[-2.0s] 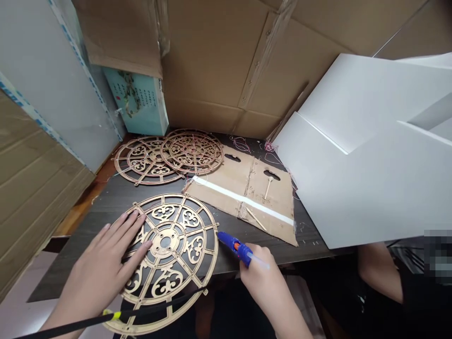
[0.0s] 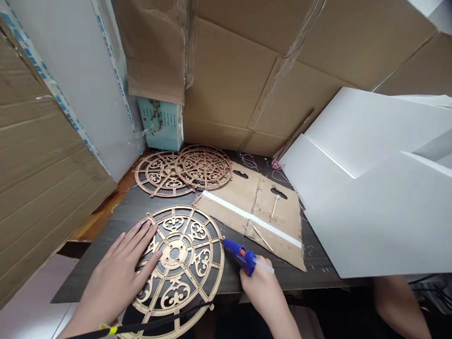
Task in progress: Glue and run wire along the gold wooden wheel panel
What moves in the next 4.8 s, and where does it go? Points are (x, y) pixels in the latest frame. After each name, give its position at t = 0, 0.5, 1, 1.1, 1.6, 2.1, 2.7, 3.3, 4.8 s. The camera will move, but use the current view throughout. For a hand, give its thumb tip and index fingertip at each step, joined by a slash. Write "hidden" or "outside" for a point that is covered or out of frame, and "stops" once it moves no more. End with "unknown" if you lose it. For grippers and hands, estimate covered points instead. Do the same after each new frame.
blue hot glue gun: (242, 254) (241, 236) (235, 230) (234, 228) (230, 223) (229, 257) (235, 260) (227, 255) (227, 247)
right hand: (251, 269)/(243, 268) (246, 253)/(241, 240) (243, 247)/(242, 238) (242, 246)/(241, 238) (240, 241)/(240, 235) (246, 274)/(241, 277) (246, 277)/(246, 280) (237, 271)/(233, 274) (235, 261)/(231, 262)

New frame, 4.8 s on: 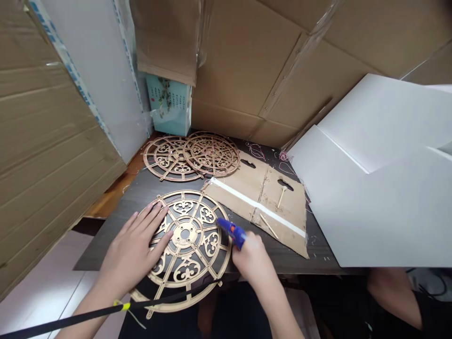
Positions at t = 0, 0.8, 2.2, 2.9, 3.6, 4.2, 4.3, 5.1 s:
gold wooden wheel panel: (184, 234) (185, 234) (185, 237) (172, 248) (168, 256) (169, 253) stops
blue hot glue gun: (232, 230) (215, 204) (220, 206) (225, 221) (226, 249) (220, 241) (223, 243) (224, 242)
left hand: (173, 233)/(169, 206) (173, 233)/(168, 207) (173, 234)/(169, 208) (193, 239)/(188, 205) (195, 244)/(188, 212) stops
right hand: (240, 243)/(236, 244) (221, 221)/(211, 208) (223, 222)/(213, 210) (223, 233)/(222, 244) (225, 262)/(221, 271) (226, 264)/(222, 265) (227, 263)/(222, 265) (229, 259)/(223, 262)

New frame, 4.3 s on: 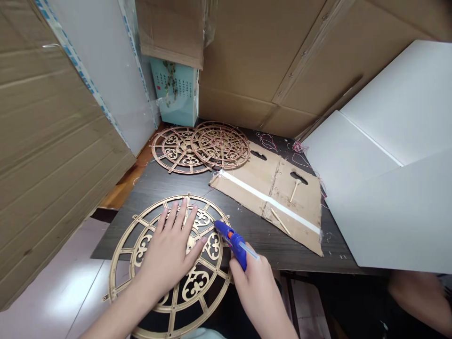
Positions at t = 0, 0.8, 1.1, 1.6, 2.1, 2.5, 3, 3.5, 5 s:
blue hot glue gun: (232, 238) (233, 237) (235, 240) (221, 224) (236, 238) (236, 241) (243, 247) (250, 240) (249, 238)
right hand: (236, 258)/(231, 260) (238, 255)/(232, 257) (237, 253)/(232, 254) (229, 245)/(225, 247) (239, 253)/(232, 255) (241, 255)/(232, 254) (249, 264)/(237, 259) (252, 257)/(241, 245) (252, 257)/(246, 257)

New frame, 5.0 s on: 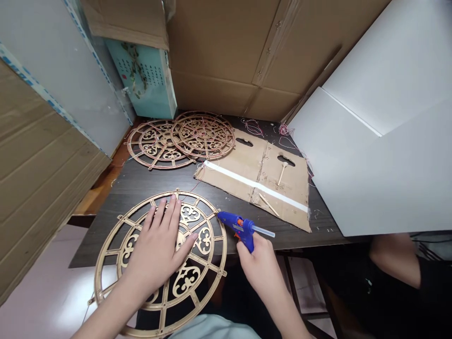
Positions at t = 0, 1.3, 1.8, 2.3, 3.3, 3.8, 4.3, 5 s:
gold wooden wheel panel: (168, 244) (167, 243) (166, 244) (166, 243) (165, 243) (168, 245) (166, 248) (142, 233)
blue hot glue gun: (238, 226) (232, 207) (239, 211) (231, 222) (219, 218) (232, 224) (223, 210) (227, 223)
left hand: (197, 235)/(180, 201) (197, 235)/(182, 200) (197, 236)/(183, 201) (197, 235)/(183, 200) (195, 235)/(185, 202) (196, 236)/(185, 203) (196, 239)/(188, 205) (185, 239)/(179, 201)
right hand: (242, 244)/(236, 244) (243, 223)/(250, 227) (244, 229)/(246, 236) (240, 235)/(239, 236) (236, 233)/(235, 227) (241, 231)/(236, 232) (233, 221)/(227, 221) (240, 236)/(231, 238)

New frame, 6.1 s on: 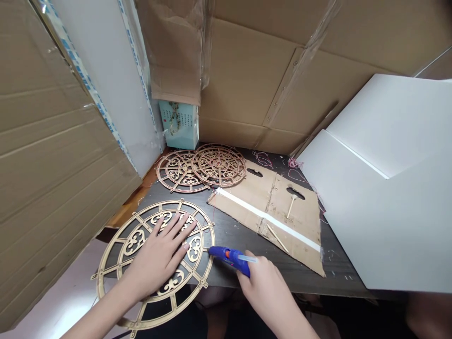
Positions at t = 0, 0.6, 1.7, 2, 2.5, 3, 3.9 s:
blue hot glue gun: (231, 258) (226, 270) (229, 246) (232, 256) (236, 263) (241, 253) (235, 265)
right hand: (244, 268)/(239, 267) (241, 286)/(236, 272) (245, 260)/(244, 259) (249, 269)/(243, 267) (250, 278)/(241, 278) (255, 271)/(249, 266) (253, 293)/(250, 272)

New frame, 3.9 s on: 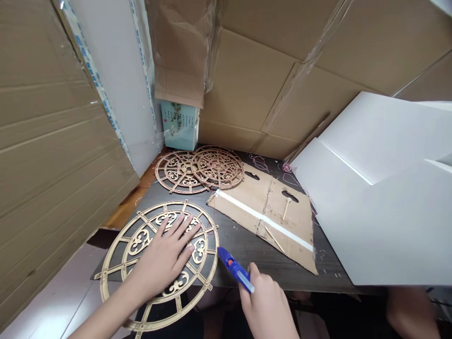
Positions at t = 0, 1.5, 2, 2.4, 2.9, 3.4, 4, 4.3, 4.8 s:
blue hot glue gun: (234, 267) (239, 275) (239, 281) (241, 267) (240, 287) (240, 289) (238, 275) (239, 277) (236, 296)
right hand: (252, 295)/(249, 274) (259, 298)/(251, 293) (258, 289)/(253, 290) (259, 290)/(255, 295) (259, 296)/(252, 298) (259, 300)/(250, 301) (260, 290)/(254, 294) (257, 292)/(248, 291) (253, 316)/(241, 314)

